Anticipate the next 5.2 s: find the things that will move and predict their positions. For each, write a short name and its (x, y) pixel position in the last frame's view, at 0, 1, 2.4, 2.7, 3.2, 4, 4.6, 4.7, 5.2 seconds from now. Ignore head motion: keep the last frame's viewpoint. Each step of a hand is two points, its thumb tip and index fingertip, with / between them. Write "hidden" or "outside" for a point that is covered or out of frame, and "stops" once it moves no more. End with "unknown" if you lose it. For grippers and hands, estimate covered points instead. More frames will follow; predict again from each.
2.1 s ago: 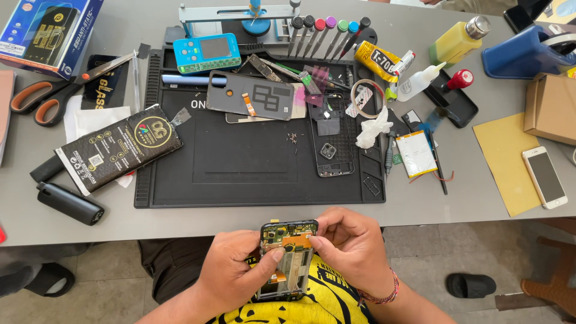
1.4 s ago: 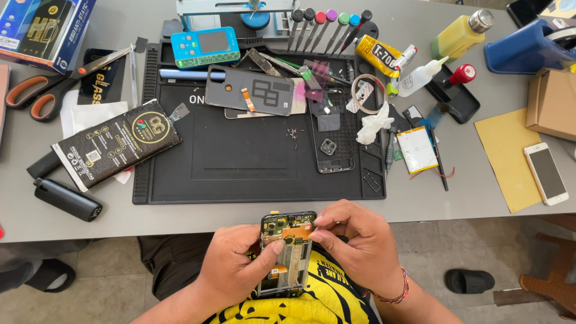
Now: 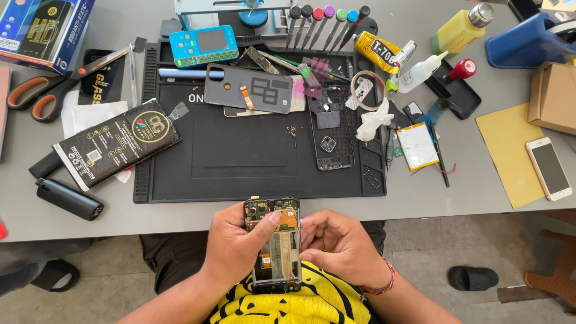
left hand: (277, 219)/(257, 241) (274, 222)/(255, 245) (275, 225)/(255, 248) (275, 226)/(257, 249) (278, 229)/(255, 252) (280, 233)/(256, 256) stops
right hand: (303, 263)/(300, 232) (302, 254)/(300, 240) (302, 254)/(303, 247) (303, 250)/(304, 243) (305, 245)/(305, 241) stops

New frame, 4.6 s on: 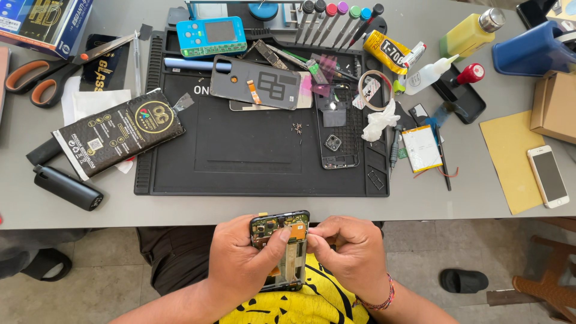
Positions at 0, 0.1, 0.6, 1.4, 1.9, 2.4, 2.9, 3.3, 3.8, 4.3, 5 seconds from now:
left hand: (286, 232)/(261, 257) (285, 235)/(263, 258) (284, 232)/(262, 258) (285, 234)/(262, 258) (286, 235)/(265, 256) (288, 237)/(272, 257) (286, 235)/(268, 256) (285, 235)/(266, 257) (288, 236)/(273, 255) (290, 242)/(277, 257) (291, 239)/(274, 257)

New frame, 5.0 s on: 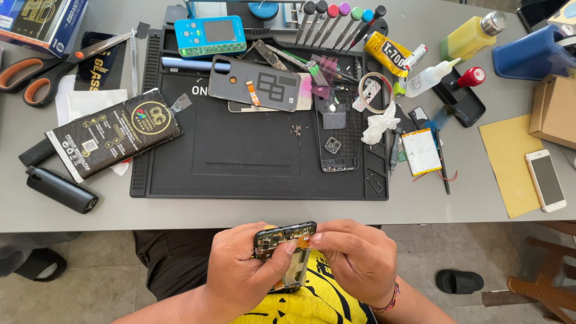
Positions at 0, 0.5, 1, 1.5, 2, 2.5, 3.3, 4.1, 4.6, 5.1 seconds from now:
left hand: (291, 244)/(273, 262) (291, 244)/(273, 262) (293, 255)/(287, 266) (294, 257)/(289, 263) (294, 257)/(290, 262) (295, 256)/(289, 263) (294, 249)/(284, 264) (272, 243)/(282, 243) (282, 240)/(290, 243) (281, 235)/(269, 251)
right hand: (316, 243)/(317, 245) (316, 248)/(319, 242) (323, 248)/(312, 241) (322, 248)/(313, 242) (320, 249)/(312, 242) (320, 249)/(313, 240) (317, 248)/(313, 241) (314, 239)/(310, 233) (315, 226)/(313, 220) (301, 236)/(302, 225)

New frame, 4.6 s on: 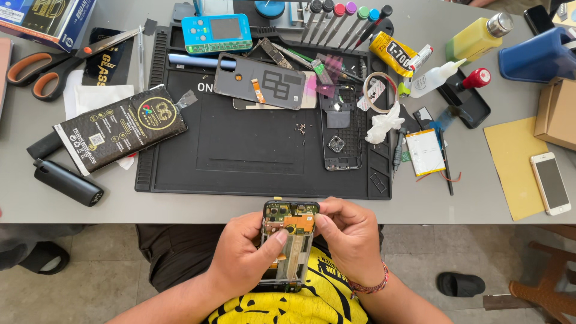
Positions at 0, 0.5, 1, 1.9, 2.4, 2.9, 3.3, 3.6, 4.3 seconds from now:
left hand: (285, 236)/(293, 239) (284, 230)/(272, 247) (286, 231)/(272, 249) (287, 229)/(279, 245) (289, 232)/(275, 251) (288, 230)/(271, 252) (290, 232)/(283, 250) (294, 237)/(279, 255) (295, 240)/(278, 259)
right hand: (318, 223)/(316, 217) (304, 233)/(305, 221) (300, 234)/(306, 224) (303, 233)/(304, 220) (315, 258)/(311, 256) (315, 253)/(306, 252) (320, 255)/(318, 260) (321, 260)/(315, 259) (324, 265)/(318, 262)

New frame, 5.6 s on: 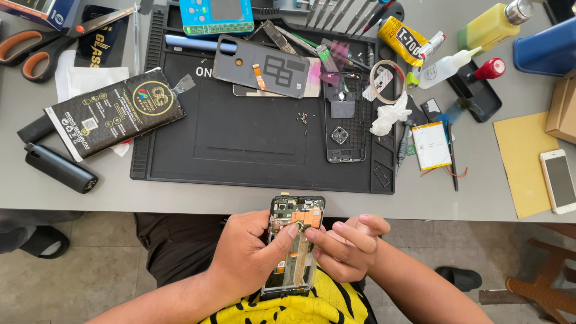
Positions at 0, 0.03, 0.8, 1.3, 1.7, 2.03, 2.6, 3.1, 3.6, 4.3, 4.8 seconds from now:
opened smartphone with exposed circuit board: (292, 245) (292, 245) (290, 246) (292, 252) (287, 241) (287, 239) (292, 246) (295, 249) (292, 241) (293, 230) (289, 230)
left hand: (294, 231)/(276, 250) (294, 231)/(277, 250) (288, 235)/(278, 254) (295, 254)/(292, 252) (291, 243)/(298, 231) (291, 233)/(291, 237) (297, 249)/(310, 236) (300, 250)/(301, 253) (299, 239)/(299, 238) (280, 213)/(290, 225) (279, 212)/(290, 227)
right hand: (330, 260)/(321, 258) (329, 260)/(321, 258) (344, 234)/(340, 250) (314, 258)/(328, 233) (307, 246)/(323, 210) (309, 243)/(321, 213) (316, 248)/(324, 225) (317, 253)/(325, 234) (310, 238)/(319, 221) (309, 213)/(314, 197) (296, 269)/(295, 250)

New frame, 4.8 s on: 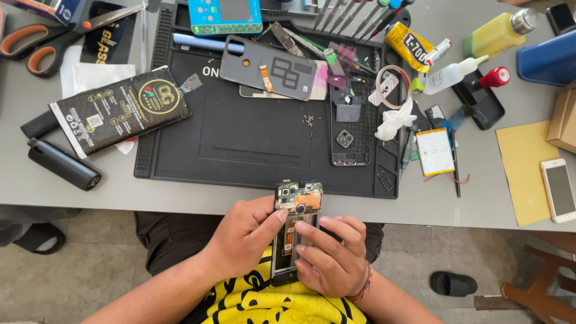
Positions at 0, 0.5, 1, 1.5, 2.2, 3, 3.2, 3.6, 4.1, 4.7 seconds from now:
opened smartphone with exposed circuit board: (295, 232) (295, 234) (296, 233) (297, 234) (298, 235) (302, 238) (299, 237) (299, 236) (278, 193) (278, 186)
left hand: (286, 214)/(295, 229) (286, 218)/(313, 206) (287, 215)/(300, 230) (288, 216)/(293, 235) (289, 223)/(282, 241) (297, 229)/(292, 246) (288, 224)/(287, 243) (289, 222)/(308, 220) (255, 196)/(272, 185) (253, 203)/(260, 193)
right hand: (302, 272)/(300, 253) (299, 256)/(296, 241) (302, 257)/(300, 247) (301, 258)/(298, 244) (305, 251)/(298, 245) (306, 264)/(297, 247) (319, 262)/(298, 245) (329, 245)/(354, 213) (304, 239)/(303, 229) (316, 227)/(319, 223)

